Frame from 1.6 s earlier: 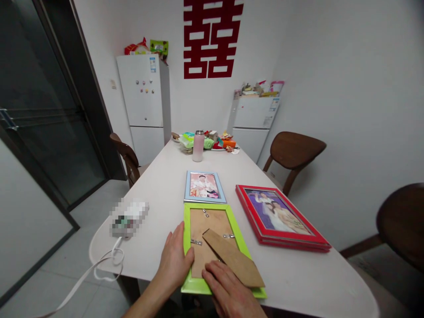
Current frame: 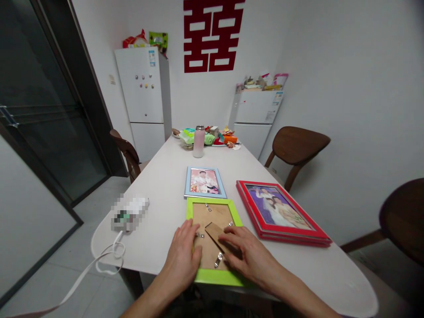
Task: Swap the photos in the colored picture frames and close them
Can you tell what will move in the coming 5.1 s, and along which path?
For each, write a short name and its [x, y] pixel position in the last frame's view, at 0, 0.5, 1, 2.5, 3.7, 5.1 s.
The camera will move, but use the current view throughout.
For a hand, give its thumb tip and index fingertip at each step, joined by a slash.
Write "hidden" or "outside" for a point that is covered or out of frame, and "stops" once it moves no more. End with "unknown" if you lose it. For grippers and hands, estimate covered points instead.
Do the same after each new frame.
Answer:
lime green picture frame: [218, 238] [216, 238] [220, 238] [225, 240] [226, 242] [222, 240]
brown backing board of the green frame: [217, 236] [214, 234] [217, 236] [168, 231] [157, 232] [157, 232]
photo of woman in yellow dress with cream back: hidden hidden hidden [223, 236] [187, 223] [196, 214]
left hand: [197, 249]/[200, 228] [192, 248]/[190, 223] [195, 244]/[192, 219] [158, 223]/[160, 223] [178, 238]/[172, 211] [191, 226]/[194, 214]
right hand: [227, 252]/[216, 240] [198, 227]/[199, 231] [210, 208]/[206, 207] [247, 241]/[246, 230] [248, 237]/[249, 219] [216, 214]/[210, 208]

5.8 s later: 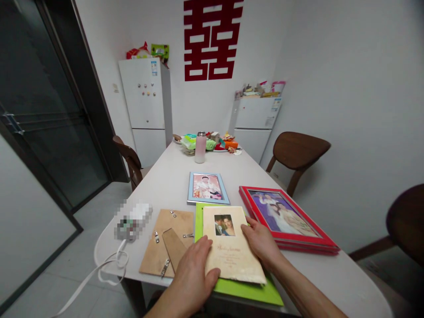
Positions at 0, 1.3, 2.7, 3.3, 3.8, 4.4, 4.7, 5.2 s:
brown backing board of the green frame: [170, 240] [170, 240] [228, 243] [225, 239] [227, 239] [227, 239] [226, 237] [225, 241]
left hand: [216, 272]/[211, 241] [177, 284]/[178, 243] [228, 290]/[215, 240] [232, 307]/[219, 253] [230, 305]/[220, 259] [225, 304]/[218, 266] [224, 306]/[217, 270] [224, 305]/[216, 271]
right hand: [240, 227]/[233, 216] [226, 231]/[228, 218] [248, 271]/[236, 247] [243, 238]/[239, 234] [243, 235]/[237, 238] [236, 265]/[229, 266] [227, 264]/[224, 268] [228, 257]/[219, 257]

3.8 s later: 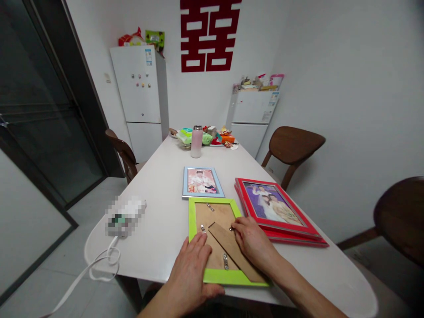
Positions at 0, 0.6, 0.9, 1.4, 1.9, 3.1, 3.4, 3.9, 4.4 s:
lime green picture frame: [220, 238] [221, 238] [221, 237] [220, 237] [219, 238] [220, 238] [220, 237] [220, 231] [277, 224]
brown backing board of the green frame: [219, 236] [220, 234] [220, 234] [219, 234] [217, 234] [218, 237] [219, 236] [219, 229] [266, 224]
left hand: [222, 298]/[213, 253] [217, 297]/[210, 260] [216, 299]/[210, 265] [216, 298]/[209, 266] [215, 299]/[209, 268] [215, 296]/[209, 267] [214, 295]/[209, 266] [210, 275]/[204, 264] [259, 283]/[239, 250]
right hand: [237, 229]/[231, 232] [229, 259]/[222, 260] [220, 258]/[217, 262] [221, 251]/[212, 252] [200, 232]/[198, 238] [211, 206]/[210, 208] [211, 203]/[212, 205] [258, 218]/[251, 215] unknown

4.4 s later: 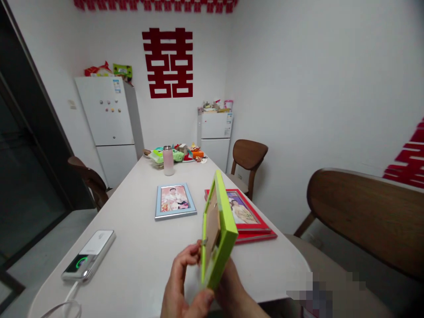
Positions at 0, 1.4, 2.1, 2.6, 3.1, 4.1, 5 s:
lime green picture frame: [219, 230] [240, 206] [241, 211] stops
light blue picture frame: [175, 200] [175, 200] [175, 230] [181, 235] [174, 248] [186, 255] [182, 250]
brown backing board of the blue frame: hidden hidden hidden hidden [193, 247] [175, 251] [169, 249]
pink portrait photo with cream back: [174, 199] [174, 199] [176, 228] [176, 230] hidden hidden hidden
left hand: [206, 287]/[196, 262] [217, 223]/[211, 209] [192, 274]/[187, 255] [187, 277]/[181, 252] unknown

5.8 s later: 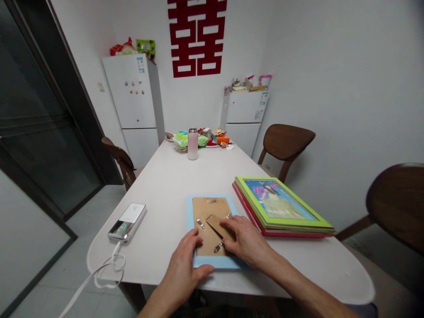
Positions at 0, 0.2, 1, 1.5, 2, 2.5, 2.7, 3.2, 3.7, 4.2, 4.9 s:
light blue picture frame: [215, 229] [221, 236] [218, 229] [227, 228] [218, 230] stops
brown backing board of the blue frame: [215, 226] [210, 219] [166, 232] stops
pink portrait photo with cream back: hidden hidden [217, 227] [222, 223] [184, 225] [187, 228] [187, 227] [204, 218] [221, 227] [218, 228] [213, 227]
left hand: [207, 264]/[203, 243] [196, 232]/[189, 216] [152, 235]/[148, 220] [239, 256]/[237, 223] [168, 237]/[163, 221] [175, 246]/[170, 226] [196, 258]/[193, 228] [193, 223]/[193, 213] [208, 255]/[207, 233] [207, 255]/[213, 240] [154, 274]/[153, 244]
right hand: [227, 237]/[220, 224] [221, 232]/[214, 220] [245, 233]/[241, 213] [242, 223]/[242, 202] [242, 231]/[241, 217] [221, 229]/[218, 215] [200, 226]/[195, 216] [219, 216]/[214, 207] [233, 214]/[226, 205] [228, 216]/[224, 209] [172, 268]/[171, 239]

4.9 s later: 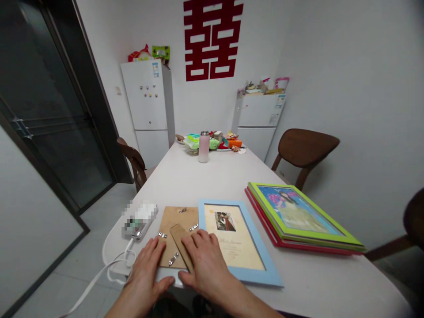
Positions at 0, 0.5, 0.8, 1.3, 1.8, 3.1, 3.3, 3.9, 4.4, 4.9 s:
light blue picture frame: [233, 238] [233, 238] [233, 238] [233, 238] [229, 231] [229, 232] [228, 232] [227, 231] [225, 231] [230, 235]
brown backing board of the blue frame: [178, 236] [189, 220] [229, 234] [228, 232] [228, 233] [228, 232] [228, 231] [227, 235] [228, 236] [226, 233]
left hand: [164, 273]/[164, 243] [173, 253]/[179, 227] [217, 264]/[218, 238] [226, 268]/[221, 244] [229, 282]/[223, 262] [226, 282]/[221, 265] [225, 281]/[221, 263] [225, 282]/[220, 264] [226, 283]/[220, 264] [226, 281]/[220, 248]
right hand: [183, 269]/[182, 240] [211, 253]/[201, 229] [251, 259]/[239, 240] [248, 255]/[240, 237] [243, 231]/[241, 225] [217, 234]/[209, 234] [217, 236]/[211, 239] [223, 205]/[223, 210] [217, 204]/[220, 208] [220, 202]/[221, 204]

